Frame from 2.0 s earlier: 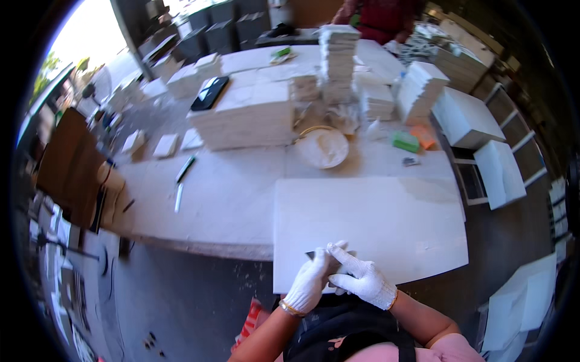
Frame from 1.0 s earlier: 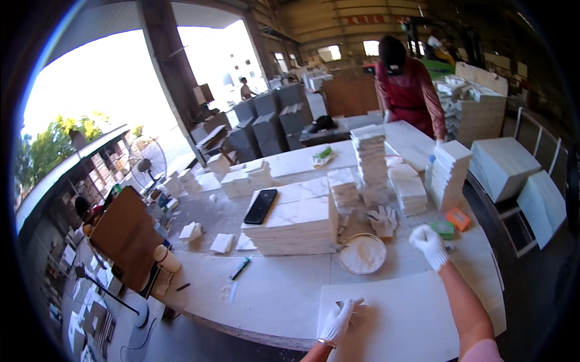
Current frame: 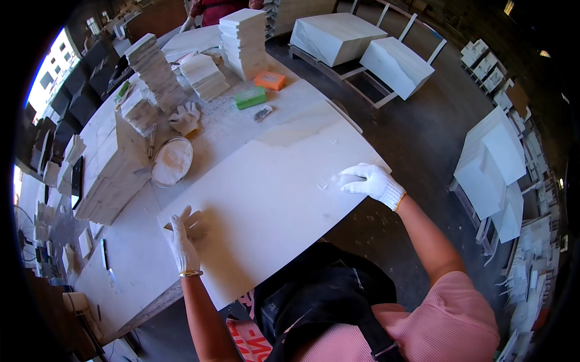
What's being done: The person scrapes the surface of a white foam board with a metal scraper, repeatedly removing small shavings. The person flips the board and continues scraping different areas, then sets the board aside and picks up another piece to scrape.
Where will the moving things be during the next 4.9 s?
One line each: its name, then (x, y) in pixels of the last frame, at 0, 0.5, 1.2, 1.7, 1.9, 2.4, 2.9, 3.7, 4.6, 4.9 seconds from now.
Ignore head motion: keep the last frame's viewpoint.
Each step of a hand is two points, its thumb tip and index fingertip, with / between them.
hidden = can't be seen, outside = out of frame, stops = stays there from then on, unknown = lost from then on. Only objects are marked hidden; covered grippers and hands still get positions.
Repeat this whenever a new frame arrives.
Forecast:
small translucent glue bottle: (344, 180) (346, 185) (344, 184) (343, 183) (343, 183) (342, 183) (342, 182) (352, 145) stops
right hand: (345, 189)/(344, 176) (347, 193)/(346, 181) (345, 191)/(344, 180) (344, 189)/(344, 179) (344, 189)/(343, 180) (344, 189)/(343, 180) (344, 189)/(343, 177) (351, 151)/(351, 148) stops

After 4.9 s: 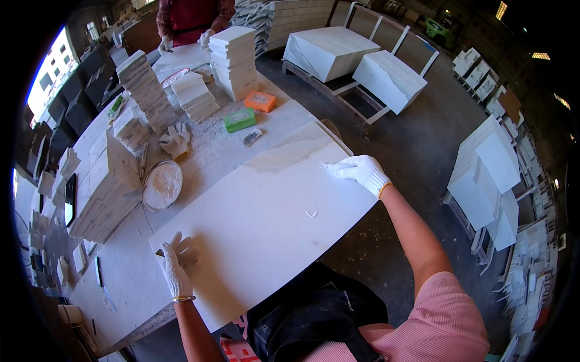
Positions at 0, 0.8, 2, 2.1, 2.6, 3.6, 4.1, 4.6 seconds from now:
flat metal scraper blade: (168, 254) (168, 254) (172, 258) (172, 256) (167, 254) (309, 250) (305, 181) (313, 168)
small translucent glue bottle: (338, 169) (337, 168) (214, 147) stops
left hand: (163, 244)/(178, 235) (163, 244)/(180, 235) (166, 247)/(183, 239) (166, 246)/(184, 238) (163, 243)/(179, 233) (231, 257)/(232, 235) (220, 232)/(203, 214) (222, 232)/(202, 214)
right hand: (338, 173)/(340, 168) (338, 172)/(339, 168) (218, 152)/(225, 146) (215, 152)/(220, 147) (274, 192)/(271, 186) (317, 257)/(313, 261) (313, 191)/(307, 194) (317, 181)/(311, 186)

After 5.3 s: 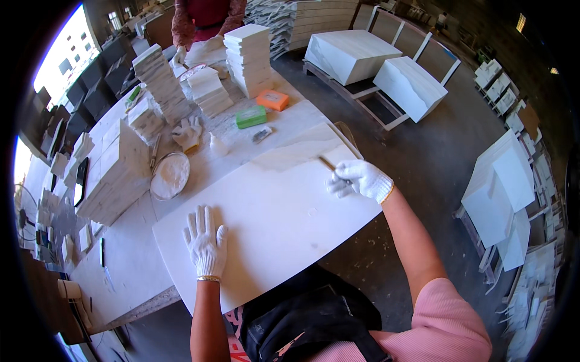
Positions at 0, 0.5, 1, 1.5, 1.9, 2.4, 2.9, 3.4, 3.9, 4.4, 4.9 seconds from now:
flat metal scraper blade: (330, 167) (353, 149) (329, 207) (319, 206) (323, 206) (311, 207) (312, 201) (316, 208) (327, 206) (311, 208) (333, 213)
right hand: (338, 165)/(334, 173) (351, 145)/(348, 149) (338, 218)/(332, 203) (326, 214)/(319, 201) (325, 214)/(316, 201) (314, 214)/(308, 203) (321, 209)/(310, 194) (329, 214)/(316, 201) (338, 215)/(325, 202) (324, 209)/(309, 202) (342, 221)/(331, 205)

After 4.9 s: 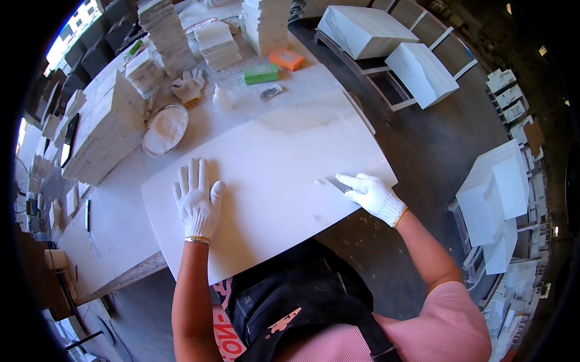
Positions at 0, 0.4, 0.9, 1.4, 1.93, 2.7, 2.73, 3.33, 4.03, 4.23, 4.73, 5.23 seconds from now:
flat metal scraper blade: (339, 185) (326, 183) (334, 181) (335, 181) (327, 176) (328, 176) (325, 176) (378, 166) (320, 178) (305, 179) (359, 147) (344, 137)
right hand: (347, 194)/(338, 176) (331, 194)/(326, 177) (335, 189)/(328, 175) (337, 192)/(328, 177) (333, 188)/(325, 173) (331, 183)/(319, 171) (329, 183)/(317, 172) (377, 181)/(376, 160) (323, 183)/(314, 171) (313, 185)/(304, 172) (361, 155)/(359, 142) (348, 143)/(346, 137)

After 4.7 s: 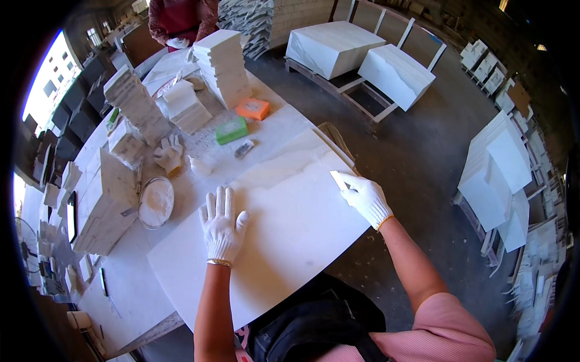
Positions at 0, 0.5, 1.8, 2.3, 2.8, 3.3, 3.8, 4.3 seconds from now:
flat metal scraper blade: (340, 181) (323, 175) (316, 175) (315, 176) (286, 165) (266, 179) (357, 121) (385, 176)
right hand: (343, 189)/(339, 176) (328, 181)/(324, 174) (323, 183)/(317, 174) (318, 187)/(311, 175) (302, 166)/(296, 164) (279, 184)/(272, 183) (360, 125)/(357, 126) (392, 181)/(386, 184)

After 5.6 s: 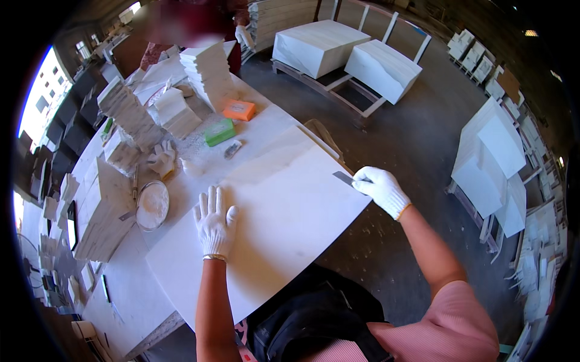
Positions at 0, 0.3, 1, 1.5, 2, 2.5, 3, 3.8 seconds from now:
flat metal scraper blade: (345, 178) (326, 170) (306, 168) (299, 166) (294, 167) (302, 166) (296, 165) (319, 119)
right hand: (355, 185)/(356, 184) (333, 176)/(329, 169) (308, 168)/(307, 167) (299, 165)/(300, 165) (295, 167)/(295, 166) (303, 167)/(304, 166) (297, 168)/(296, 164) (309, 129)/(307, 129)

